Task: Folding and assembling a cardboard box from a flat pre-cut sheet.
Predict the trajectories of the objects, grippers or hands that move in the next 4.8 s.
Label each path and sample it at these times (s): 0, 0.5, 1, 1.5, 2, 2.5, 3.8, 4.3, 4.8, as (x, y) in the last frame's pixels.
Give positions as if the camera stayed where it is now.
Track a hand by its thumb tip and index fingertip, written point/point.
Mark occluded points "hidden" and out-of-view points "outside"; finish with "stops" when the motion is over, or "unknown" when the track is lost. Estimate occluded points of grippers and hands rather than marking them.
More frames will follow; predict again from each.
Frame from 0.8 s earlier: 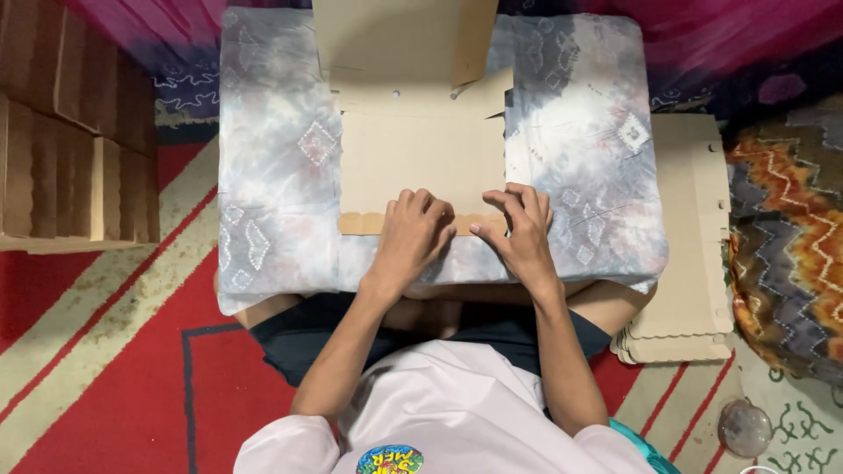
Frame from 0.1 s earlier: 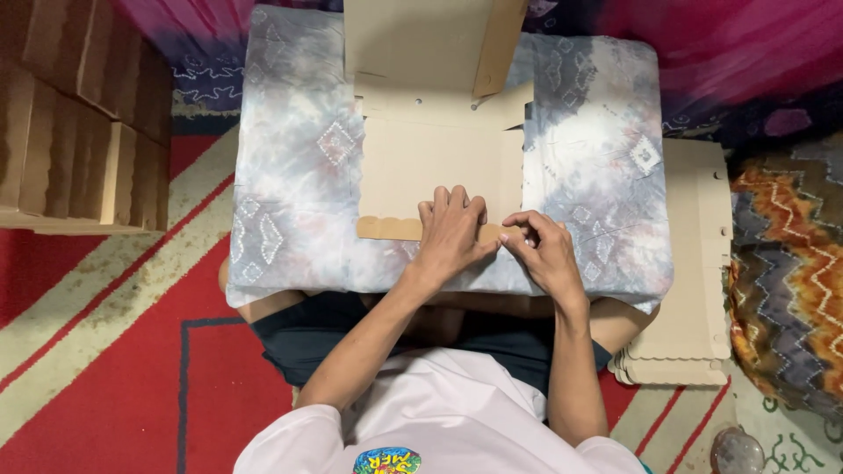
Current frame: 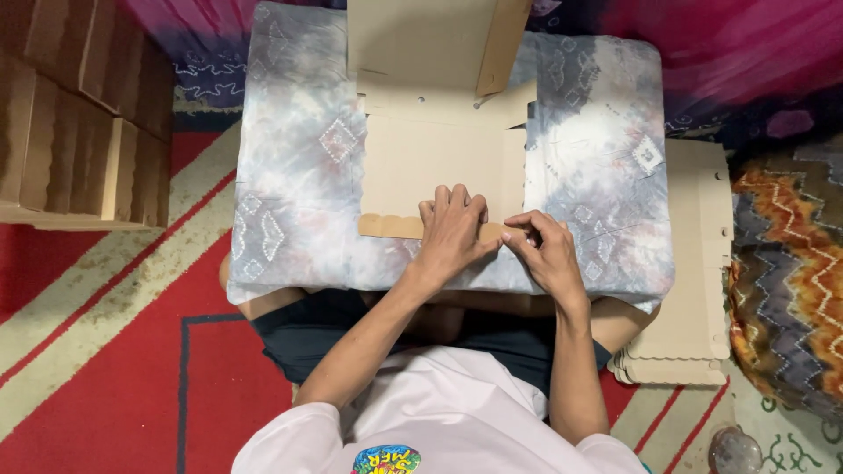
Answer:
left hand: (505, 245)/(478, 227) (502, 245)/(479, 224) (449, 243)/(416, 182) (407, 233)/(367, 164) (488, 248)/(474, 181) (378, 238)/(341, 178) (392, 237)/(348, 175) (492, 249)/(474, 177) (468, 241)/(441, 170)
right hand: (501, 236)/(507, 224) (500, 234)/(505, 222) (498, 237)/(505, 222) (501, 237)/(524, 196) (499, 239)/(525, 194) (499, 241)/(521, 197) (498, 242)/(519, 197) (498, 243)/(521, 196) (499, 237)/(521, 189)

